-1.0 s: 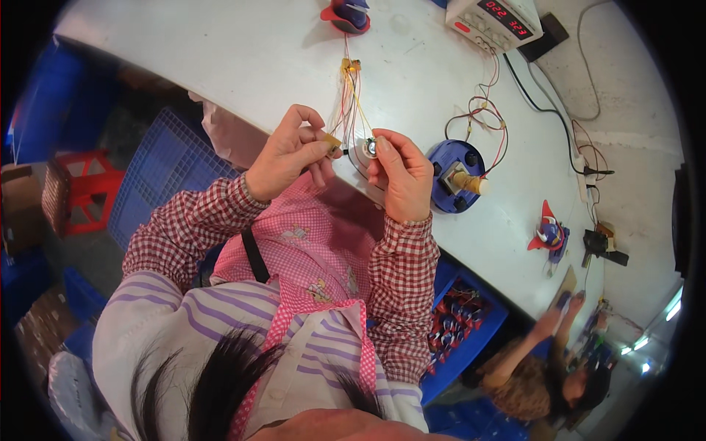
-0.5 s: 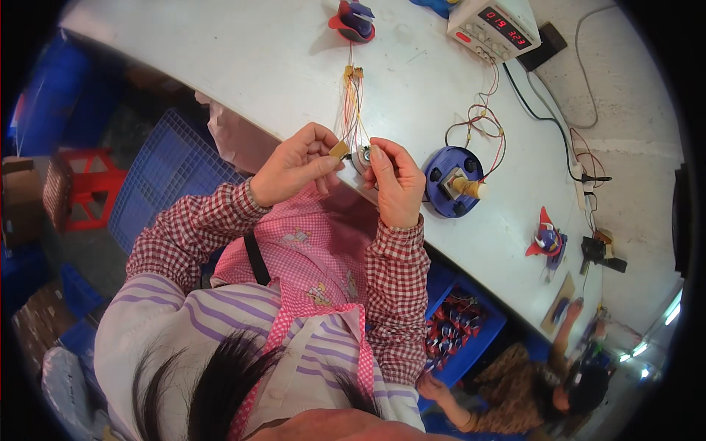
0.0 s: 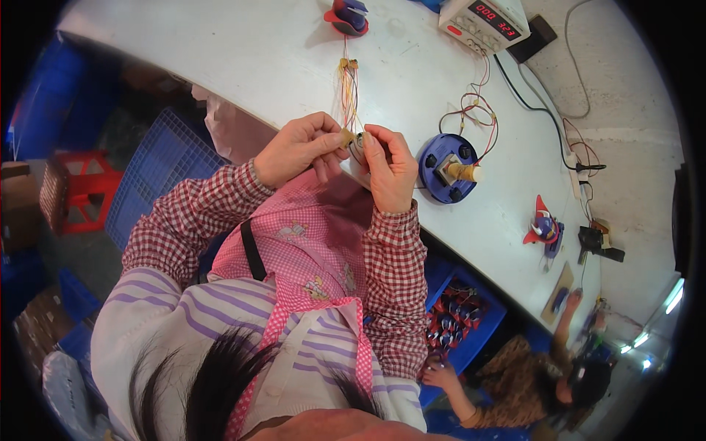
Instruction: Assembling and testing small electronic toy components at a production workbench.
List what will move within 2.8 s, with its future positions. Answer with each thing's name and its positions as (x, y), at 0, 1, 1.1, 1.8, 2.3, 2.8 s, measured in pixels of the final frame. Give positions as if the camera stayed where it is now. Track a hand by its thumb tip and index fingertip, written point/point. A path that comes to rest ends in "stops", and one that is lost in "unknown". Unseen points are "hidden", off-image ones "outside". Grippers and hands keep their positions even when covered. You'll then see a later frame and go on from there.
left hand: (338, 133)/(340, 140) (334, 136)/(330, 136) (331, 137)/(325, 127) (329, 139)/(325, 119) (329, 137)/(324, 123) (327, 135)/(319, 118)
right hand: (367, 138)/(368, 128) (358, 159)/(366, 148) (384, 181)/(395, 172) (340, 149)/(343, 139) (337, 153)/(340, 146) (407, 205)/(416, 196)

